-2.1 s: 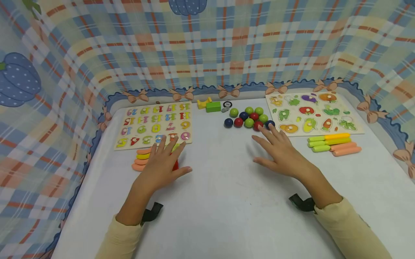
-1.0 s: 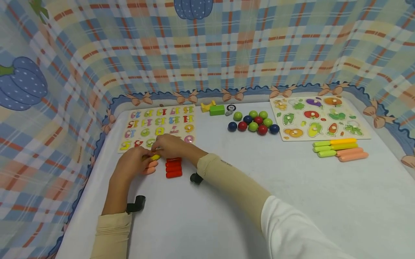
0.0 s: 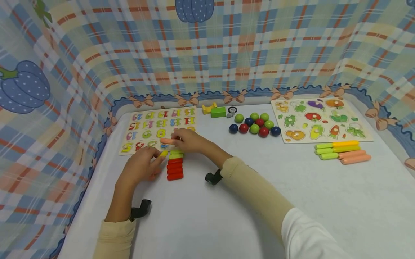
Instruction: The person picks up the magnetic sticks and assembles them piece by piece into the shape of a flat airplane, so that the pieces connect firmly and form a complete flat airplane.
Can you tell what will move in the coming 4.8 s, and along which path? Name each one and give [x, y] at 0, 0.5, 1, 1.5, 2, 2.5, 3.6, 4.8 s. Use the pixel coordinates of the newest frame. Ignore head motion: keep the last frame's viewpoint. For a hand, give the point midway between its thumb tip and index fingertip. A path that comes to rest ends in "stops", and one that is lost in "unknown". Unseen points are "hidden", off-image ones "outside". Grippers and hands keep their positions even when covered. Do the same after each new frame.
yellow curved magnetic stick: [161, 155] [208, 181] [200, 177] [202, 175] [206, 175] [207, 174] [207, 175] [210, 176]
pink curved magnetic stick: [169, 142] [207, 148] [212, 149] [211, 154] [209, 156] [209, 157] [210, 155] [206, 158]
left hand: [166, 158] [208, 177] [202, 169] [205, 182] [210, 180] [212, 179] [212, 180] [211, 176]
right hand: [174, 143] [213, 144] [217, 145] [214, 152] [212, 155] [211, 156] [213, 149] [208, 155]

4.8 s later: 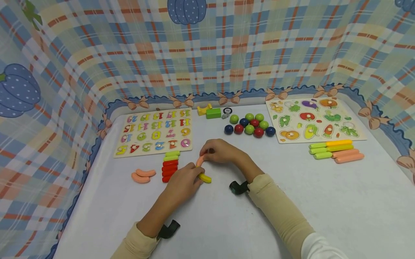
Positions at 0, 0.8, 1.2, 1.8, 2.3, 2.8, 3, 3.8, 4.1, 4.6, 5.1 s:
short lime green magnetic stick: [172, 153] [172, 153] [172, 153] [174, 155] [178, 153] [188, 153] [202, 152] [216, 157] stops
left hand: [206, 177] [207, 179] [207, 186] [205, 187] [205, 184] [206, 185] [206, 185] [206, 185] [207, 185] [204, 196] [206, 197]
right hand: [203, 157] [202, 153] [185, 151] [181, 154] [183, 153] [195, 153] [208, 152] [220, 158] [219, 157] [194, 151] [174, 161]

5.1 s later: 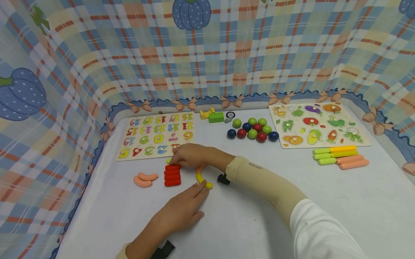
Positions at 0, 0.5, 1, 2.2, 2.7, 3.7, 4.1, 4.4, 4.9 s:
yellow curved magnetic stick: [202, 181] [202, 181] [202, 181] [205, 181] [207, 179] [212, 184] stops
short lime green magnetic stick: [171, 161] [182, 161] [198, 160] [223, 182] [227, 180] [226, 183] stops
dark blue magnetic ball: [231, 134] [231, 134] [231, 134] [231, 134] [231, 134] [231, 134] [230, 134] [231, 141] [234, 155]
right hand: [176, 164] [187, 163] [199, 162] [223, 182] [228, 180] [234, 153] [228, 135] [227, 139] [231, 158]

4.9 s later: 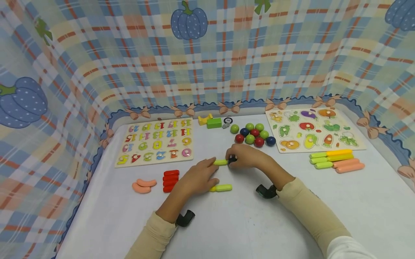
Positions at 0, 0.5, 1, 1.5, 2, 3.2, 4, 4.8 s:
yellow curved magnetic stick: [213, 189] [213, 189] hidden hidden hidden hidden hidden [196, 194]
pink curved magnetic stick: [204, 167] [204, 167] [204, 167] [204, 167] [204, 167] [204, 169] [197, 170] [193, 174]
short lime green magnetic stick: [220, 163] [222, 162] [221, 163] [221, 163] [221, 163] [217, 167] [209, 169] [208, 169]
short lime green magnetic stick: [224, 188] [224, 188] [224, 188] [225, 188] [224, 188] [221, 192] [213, 195] [212, 195]
dark blue magnetic ball: [232, 159] [232, 160] [232, 161] [232, 161] [232, 161] [229, 165] [222, 167] [222, 166]
dark blue magnetic ball: [270, 141] [270, 141] [270, 141] [272, 138] [271, 151] [233, 189] [226, 192] [225, 193]
left hand: [221, 173] [220, 172] [222, 177] [223, 190] [221, 190] [218, 195] [209, 198] [198, 194]
right hand: [229, 163] [228, 164] [235, 151] [268, 139] [267, 157] [227, 194] [222, 195] [218, 173]

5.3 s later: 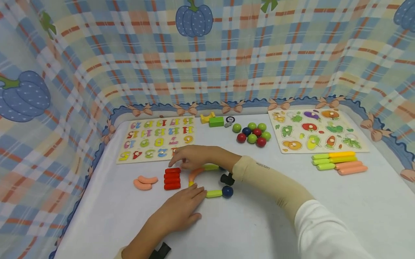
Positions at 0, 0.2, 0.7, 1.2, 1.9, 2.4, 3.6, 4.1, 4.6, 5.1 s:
short red magnetic stick: [172, 170] [172, 171] [180, 161] [206, 151] [222, 156] stops
dark blue magnetic ball: [246, 132] [246, 132] [246, 132] [246, 132] [246, 132] [246, 132] [244, 130] [244, 129] [224, 141] [223, 142]
left hand: [206, 203] [206, 202] [206, 201] [205, 203] [204, 202] [205, 203] [231, 165] stops
right hand: [179, 167] [176, 171] [184, 165] [203, 149] [221, 151] [228, 147] [244, 131] [243, 130] [226, 136] [223, 140]

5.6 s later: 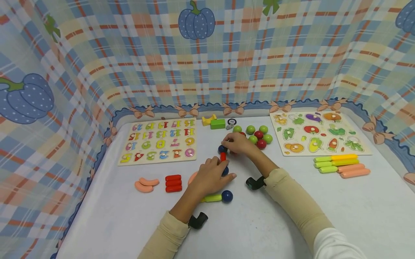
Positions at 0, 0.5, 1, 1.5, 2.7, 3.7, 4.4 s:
pink curved magnetic stick: [149, 182] [149, 182] [149, 182] [149, 182] [189, 149] [232, 145] [233, 147]
left hand: [233, 168] [231, 174] [215, 213] [214, 225] unknown
right hand: [224, 143] [224, 143] [207, 145] [159, 174] [191, 148] [235, 143] [235, 148]

